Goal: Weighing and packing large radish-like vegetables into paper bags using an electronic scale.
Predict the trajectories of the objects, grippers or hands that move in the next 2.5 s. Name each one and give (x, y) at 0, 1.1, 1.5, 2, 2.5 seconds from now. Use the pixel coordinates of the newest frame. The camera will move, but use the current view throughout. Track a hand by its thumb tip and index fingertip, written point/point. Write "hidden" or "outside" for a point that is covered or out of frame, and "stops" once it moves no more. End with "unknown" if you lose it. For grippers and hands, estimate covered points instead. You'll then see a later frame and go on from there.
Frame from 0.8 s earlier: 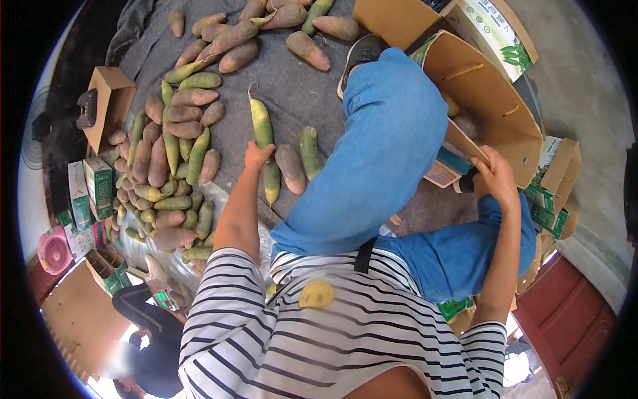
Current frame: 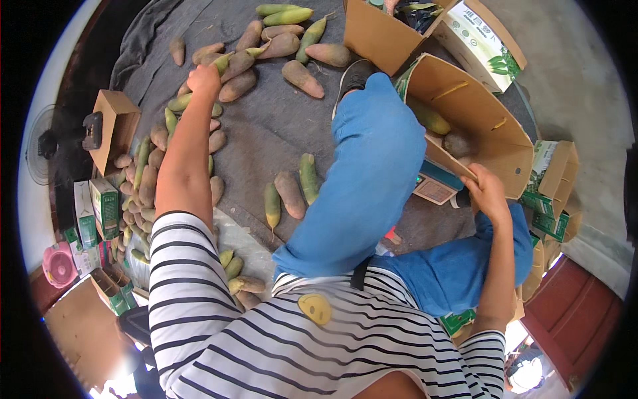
green radish with pale tip: (218, 65) (252, 131) (300, 57) (271, 121) (490, 95)
long purple-brown radish: (237, 65) (283, 153) (283, 153) (283, 153) hidden
plump purple-brown radish: (237, 86) (271, 131) (266, 140) (266, 140) hidden
pinkish-brown radish: (303, 79) (303, 79) (303, 79) (290, 116) hidden
left hand: (210, 72)/(212, 64) (230, 139)/(241, 127) (279, 73)/(289, 59) (254, 125)/(259, 112) (451, 104)/(481, 66)

